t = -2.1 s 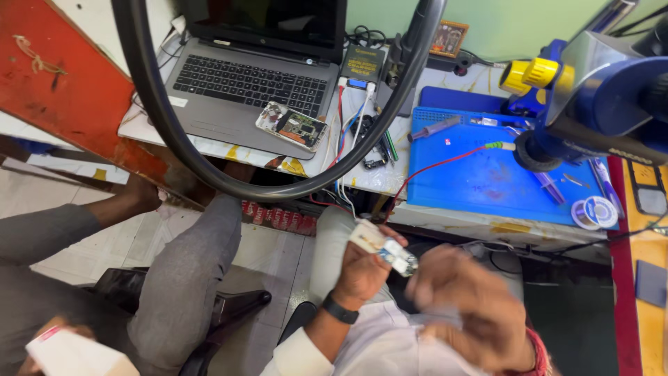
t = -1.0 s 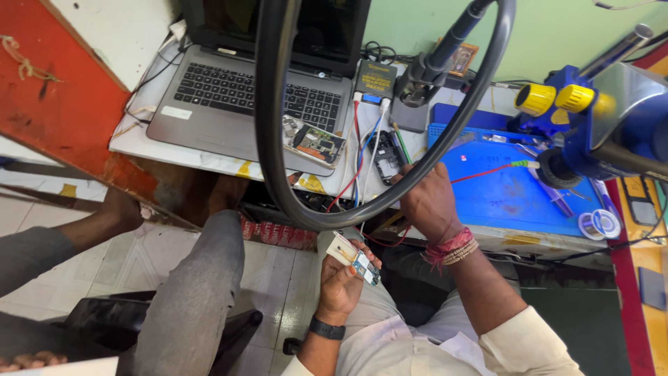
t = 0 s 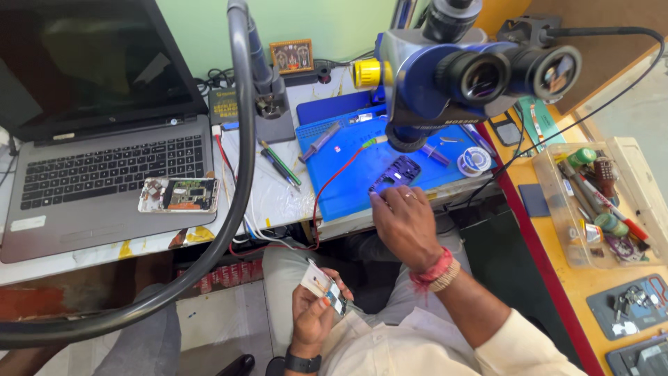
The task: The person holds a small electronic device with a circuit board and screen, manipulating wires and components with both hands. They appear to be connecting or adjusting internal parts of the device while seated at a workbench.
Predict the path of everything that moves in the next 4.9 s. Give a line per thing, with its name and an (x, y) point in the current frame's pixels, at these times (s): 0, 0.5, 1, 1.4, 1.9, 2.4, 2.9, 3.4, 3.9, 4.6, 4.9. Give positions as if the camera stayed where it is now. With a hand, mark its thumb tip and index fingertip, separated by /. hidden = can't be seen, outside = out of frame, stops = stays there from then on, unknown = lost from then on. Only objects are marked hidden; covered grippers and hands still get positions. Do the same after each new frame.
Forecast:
phone circuit board with white-backed screen and wires: (326, 288) (350, 266) (356, 278) (334, 268) (352, 260) (364, 250) (370, 244) (366, 223) (370, 189) (366, 194) (355, 200)
black phone housing: (396, 178) (382, 179) (382, 179) (382, 179) (382, 179) (382, 179) (382, 179) (382, 179) (387, 175) (382, 180) (372, 189)
blue and silver stereo microscope with yellow knobs: (438, 84) (431, 87) (339, 82) (321, 76) stops
left hand: (325, 300)/(334, 274) (350, 283)/(362, 261) (362, 294)/(365, 267) (349, 280)/(335, 251) (370, 267)/(356, 240) (382, 257)/(364, 229) (389, 258)/(371, 225) (385, 229)/(368, 198) (385, 198)/(370, 169) (377, 208)/(366, 176) (365, 216)/(356, 184)
right hand: (375, 207)/(371, 195) (402, 177)/(442, 128) (317, 207)/(359, 132) (361, 203)/(355, 162) (411, 241)/(405, 217) (389, 219)/(383, 190) (397, 214)/(396, 191) (395, 186)/(386, 166) (407, 160)/(389, 133) (395, 195)/(393, 148) (385, 204)/(389, 157)

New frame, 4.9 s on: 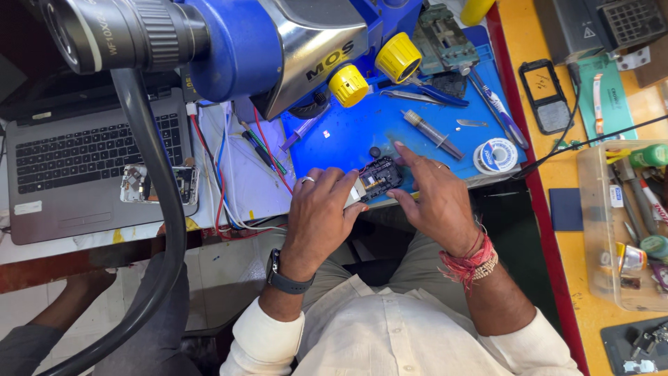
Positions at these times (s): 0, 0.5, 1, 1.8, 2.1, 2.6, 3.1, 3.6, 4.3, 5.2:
left hand: (366, 209)/(358, 172) (368, 208)/(357, 171) (372, 208)/(359, 174) (373, 206)/(359, 175) (373, 208)/(358, 174) (381, 211)/(371, 175) (376, 211)/(365, 175) (376, 221)/(368, 186) (375, 222)/(366, 190) (368, 213)/(362, 186)
right hand: (390, 196)/(398, 142) (391, 196)/(402, 149) (392, 196)/(400, 153) (395, 179)/(394, 161) (384, 173)/(380, 161) (402, 174)/(399, 167) (392, 169)/(386, 158) (403, 183)/(398, 166) (404, 184)/(401, 165) (403, 179)/(398, 172)

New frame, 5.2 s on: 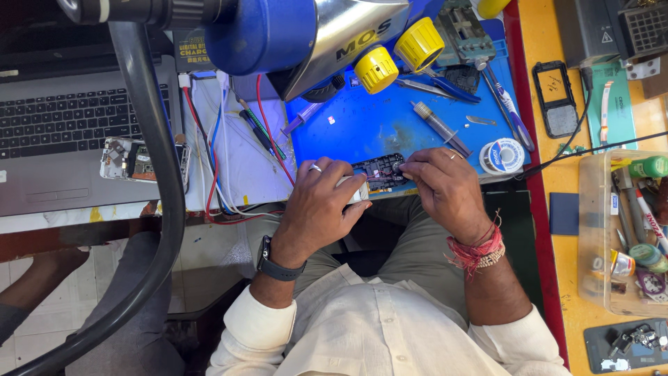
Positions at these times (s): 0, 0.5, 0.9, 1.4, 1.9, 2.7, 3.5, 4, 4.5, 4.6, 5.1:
phone circuit board with white-backed screen and wires: (356, 189) (343, 184) (342, 190) (350, 199) (359, 189) (360, 183) (360, 185) (361, 183) (362, 178) (363, 176) (363, 173)
left hand: (368, 206)/(364, 178) (364, 192)/(362, 171) (345, 179)/(357, 178) (347, 185)/(361, 186) (372, 205)/(370, 177) (368, 202)/(371, 176) (367, 203)/(370, 177) (368, 201)/(370, 172) (369, 195)/(368, 166) (371, 193)/(370, 165) (373, 190)/(369, 160)
right hand: (406, 173)/(403, 166) (407, 171)/(407, 149) (399, 179)/(400, 160) (413, 188)/(410, 167) (417, 171)/(411, 167) (418, 166)/(413, 157) (405, 172)/(404, 161) (403, 172)/(402, 160) (396, 177)/(395, 162) (395, 175)/(394, 162) (399, 174)/(403, 162)

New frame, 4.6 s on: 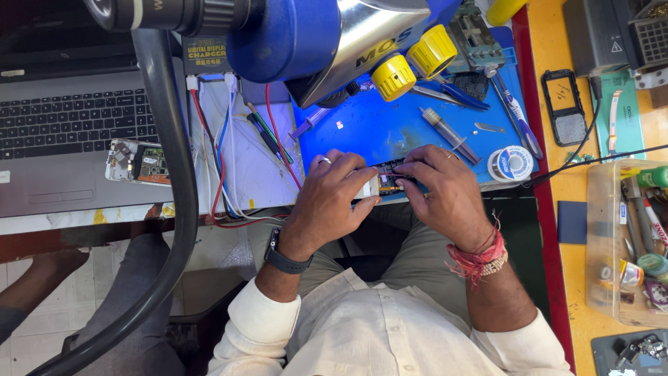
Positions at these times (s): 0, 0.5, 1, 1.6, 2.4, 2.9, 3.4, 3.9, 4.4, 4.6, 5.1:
right hand: (400, 184)/(400, 171) (404, 183)/(409, 171) (399, 178)/(408, 163) (403, 183)/(397, 170) (404, 182)/(392, 166) (404, 188)/(389, 169) (405, 188)/(390, 168) (403, 189)/(387, 168) (405, 190)/(386, 168) (409, 188)/(389, 170) (401, 177)/(398, 167)

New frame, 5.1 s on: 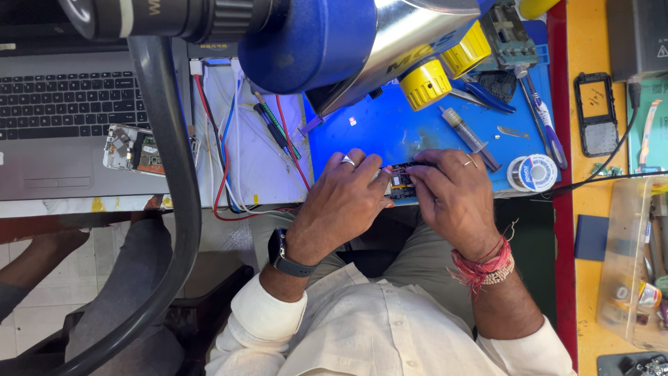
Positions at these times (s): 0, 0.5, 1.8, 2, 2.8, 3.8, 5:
right hand: (415, 180)/(413, 170) (415, 171)/(416, 164) (419, 183)/(410, 168) (419, 185)/(407, 170) (418, 193)/(401, 172) (421, 191)/(403, 173) (424, 184)/(401, 173)

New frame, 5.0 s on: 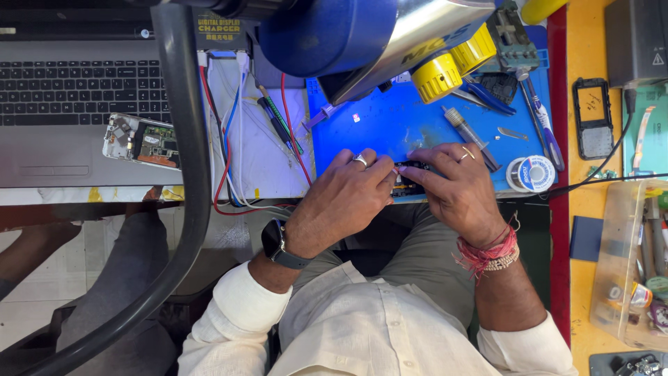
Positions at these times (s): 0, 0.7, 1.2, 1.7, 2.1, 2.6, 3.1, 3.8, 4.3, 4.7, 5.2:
right hand: (425, 182)/(402, 170) (426, 182)/(405, 169) (426, 186)/(406, 168) (427, 186)/(406, 170) (426, 184)/(405, 168) (424, 179)/(412, 164) (417, 179)/(418, 171) (413, 175)/(417, 168) (424, 186)/(406, 170) stops

